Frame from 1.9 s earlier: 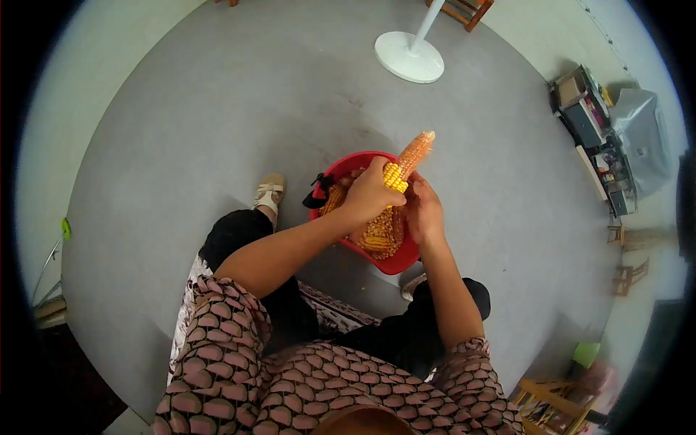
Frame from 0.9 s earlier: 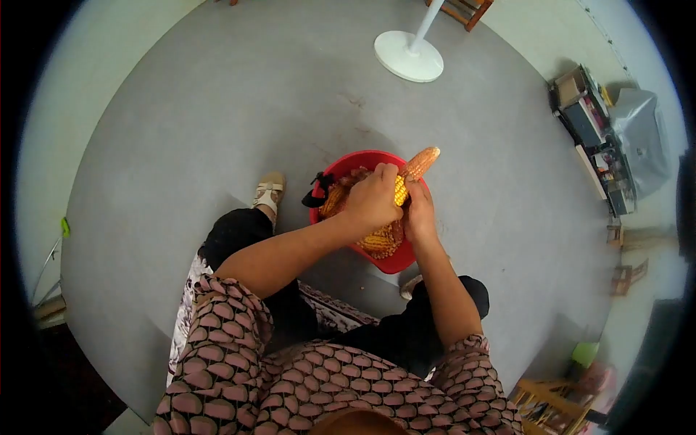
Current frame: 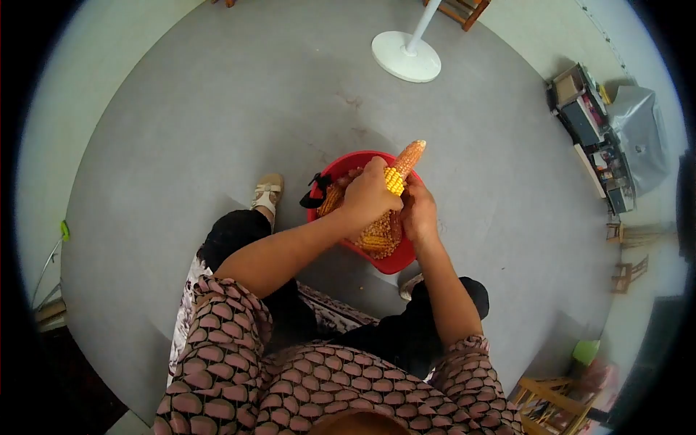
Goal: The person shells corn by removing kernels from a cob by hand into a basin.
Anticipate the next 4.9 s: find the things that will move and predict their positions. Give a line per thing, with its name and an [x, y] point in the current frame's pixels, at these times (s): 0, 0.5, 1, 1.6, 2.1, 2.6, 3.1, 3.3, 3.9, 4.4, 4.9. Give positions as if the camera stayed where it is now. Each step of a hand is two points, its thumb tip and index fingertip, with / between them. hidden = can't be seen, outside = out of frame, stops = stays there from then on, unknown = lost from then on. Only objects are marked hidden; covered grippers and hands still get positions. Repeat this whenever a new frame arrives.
left hand: [395, 201]/[385, 176] [403, 209]/[393, 180] [396, 203]/[385, 174] [402, 203]/[386, 176] [399, 205]/[388, 175] [398, 205]/[391, 177] [399, 204]/[390, 172] [395, 202]/[387, 172] [400, 205]/[397, 176] [401, 203]/[395, 170] [402, 205]/[401, 177]

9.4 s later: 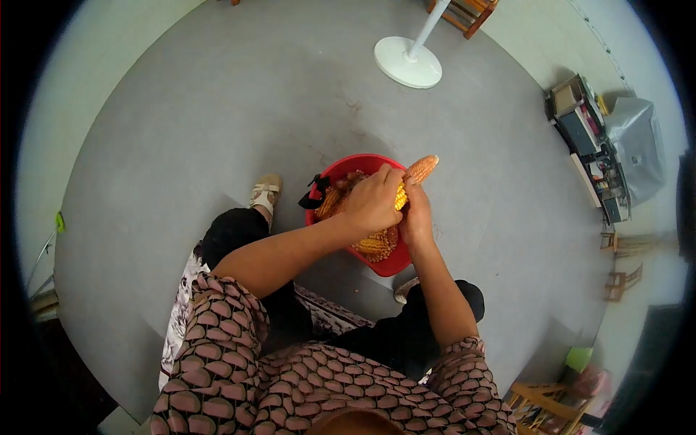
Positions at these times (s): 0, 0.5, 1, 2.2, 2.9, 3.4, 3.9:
right hand: [412, 182]/[399, 175] [410, 185]/[397, 179] [418, 181]/[401, 184] [423, 185]/[414, 174] [418, 183]/[407, 173] [408, 190]/[401, 183] [412, 184]/[402, 182]

